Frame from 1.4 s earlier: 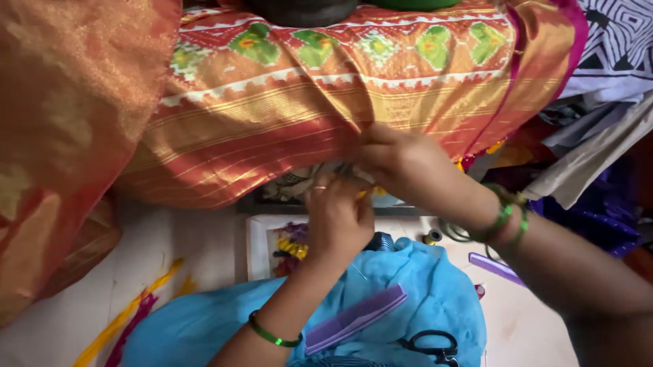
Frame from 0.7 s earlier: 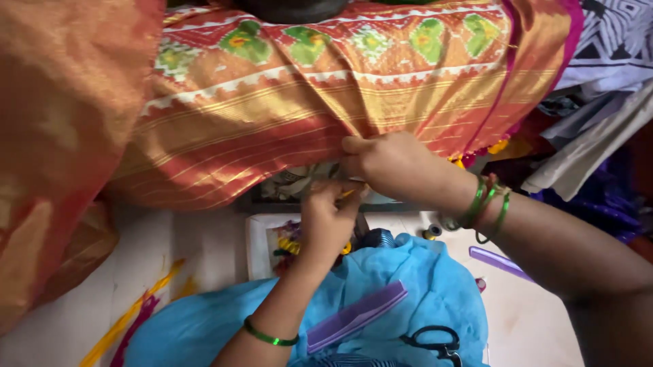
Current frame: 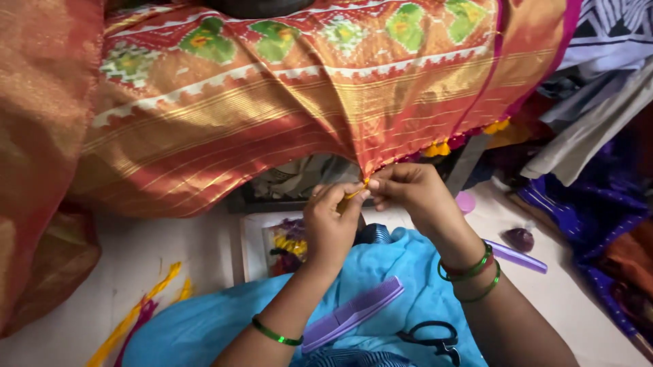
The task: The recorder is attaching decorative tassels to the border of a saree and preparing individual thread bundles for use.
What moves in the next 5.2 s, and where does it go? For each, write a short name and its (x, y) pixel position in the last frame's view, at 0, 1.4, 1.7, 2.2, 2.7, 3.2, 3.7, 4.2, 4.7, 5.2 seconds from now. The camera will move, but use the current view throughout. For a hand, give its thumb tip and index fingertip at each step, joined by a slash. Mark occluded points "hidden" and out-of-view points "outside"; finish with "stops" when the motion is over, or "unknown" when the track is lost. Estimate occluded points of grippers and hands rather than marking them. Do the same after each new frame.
orange and gold silk saree: (311, 102) (301, 99) (300, 102) (301, 108) (302, 106) (303, 106) (297, 105) (303, 104) stops
short yellow thread bundle: (352, 196) (344, 210) (348, 184) (351, 199) (356, 228) (356, 211) (357, 189) (357, 214) (355, 209) (355, 214)
left hand: (364, 191)/(358, 188) (336, 181)/(327, 173) (355, 193)/(351, 190) (364, 198)/(365, 192) (349, 194)/(348, 195) (357, 196)/(355, 198) (362, 208)/(362, 200) (343, 189)/(350, 173) (341, 190)/(349, 177) (345, 200)/(349, 191)
right hand: (375, 182)/(372, 186) (356, 180)/(356, 181) (357, 180)/(360, 176) (388, 196)/(369, 183) (360, 203)/(346, 190) (372, 192)/(369, 185) (365, 200)/(367, 195) (377, 191)/(374, 184) stops

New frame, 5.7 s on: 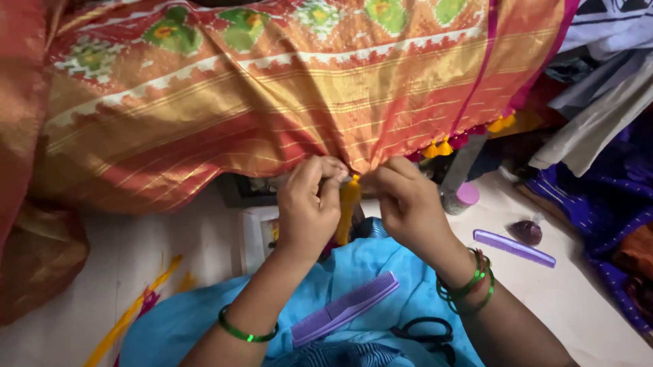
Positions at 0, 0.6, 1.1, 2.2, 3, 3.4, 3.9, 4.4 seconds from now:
short yellow thread bundle: (347, 210) (345, 217) (337, 218) (336, 223) (351, 215) (349, 220) stops
black-handled scissors: (424, 334) (424, 334) (424, 334) (424, 334) (424, 334) (424, 334) (450, 355) outside
left hand: (335, 175)/(334, 175) (359, 186)/(353, 178) (334, 186)/(338, 186) (342, 192)/(341, 195) (343, 187)/(343, 182) (341, 192)/(338, 195) (347, 193)/(345, 194) (343, 191)/(339, 194)
right hand: (383, 194)/(365, 186) (371, 182)/(367, 175) (347, 192)/(346, 176) (356, 204)/(354, 186) (379, 190)/(382, 189) (378, 198)/(380, 197) (395, 344)/(402, 334) outside/(476, 366)

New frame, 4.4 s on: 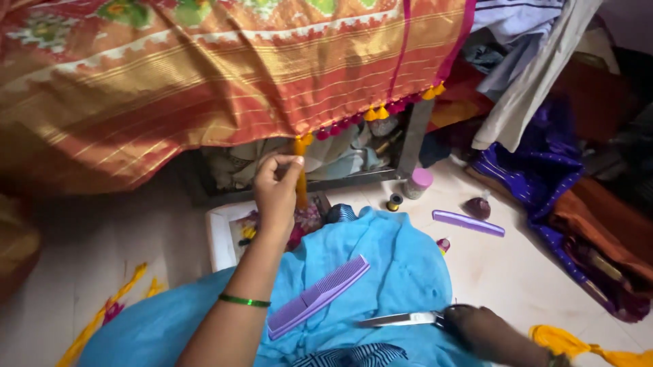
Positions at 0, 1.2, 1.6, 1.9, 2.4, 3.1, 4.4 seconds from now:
orange and gold silk saree: (240, 69) (240, 69) (256, 61) (258, 64) stops
short yellow thread bundle: (302, 183) (302, 183) (280, 184) (289, 173) (288, 192) (288, 197) (271, 255)
black-handled scissors: (434, 319) (394, 198) (415, 162) (413, 155) (365, 148) (369, 161) (381, 293)
left hand: (298, 159)/(295, 162) (165, 141)/(187, 132) (283, 138)/(283, 129) (290, 133)/(293, 133) (287, 155)/(296, 157) (285, 162)/(292, 164) (212, 285)/(228, 282)
right hand: (446, 325)/(442, 315) (417, 236)/(421, 222) (433, 197)/(426, 165) (436, 189)/(433, 148) (387, 177)/(379, 148) (393, 176)/(387, 167) (299, 208)/(291, 203)

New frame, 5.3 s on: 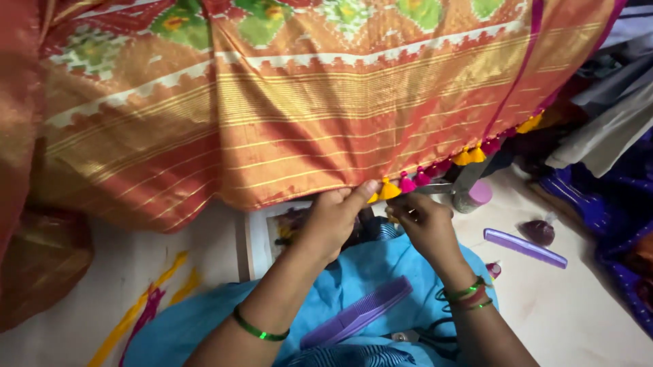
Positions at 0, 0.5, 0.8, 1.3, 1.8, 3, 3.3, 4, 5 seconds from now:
orange and gold silk saree: (316, 102) (332, 102) (332, 104) (211, 161) stops
short yellow thread bundle: (392, 216) (394, 219) (379, 228) (310, 241) (208, 352) (208, 352) hidden hidden hidden
left hand: (369, 184)/(382, 181) (352, 180)/(368, 185) (345, 184)/(353, 182) (261, 262)/(264, 239) outside (428, 321)/(429, 310) outside outside/(454, 359) (456, 302)/(442, 306)
right hand: (393, 211)/(393, 203) (388, 199)/(378, 196) (369, 206)/(367, 210) (333, 240)/(333, 239) (257, 328)/(260, 328) (480, 337)/(489, 326) (476, 319)/(485, 295) outside outside

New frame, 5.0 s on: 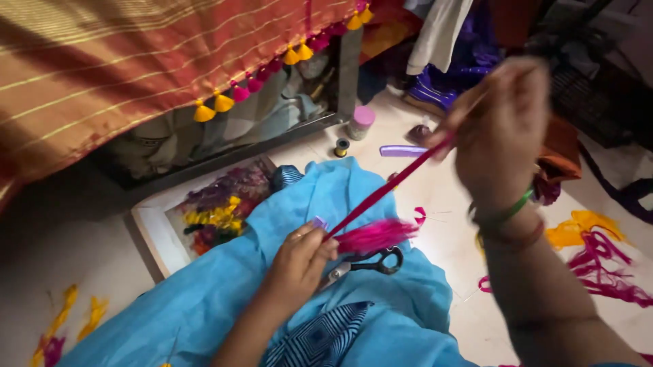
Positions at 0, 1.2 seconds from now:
magenta thread bundle: (369, 209) (437, 157)
left hand: (332, 243)/(323, 251) (282, 220)/(284, 213)
right hand: (504, 70)/(490, 84) (426, 126)/(413, 100)

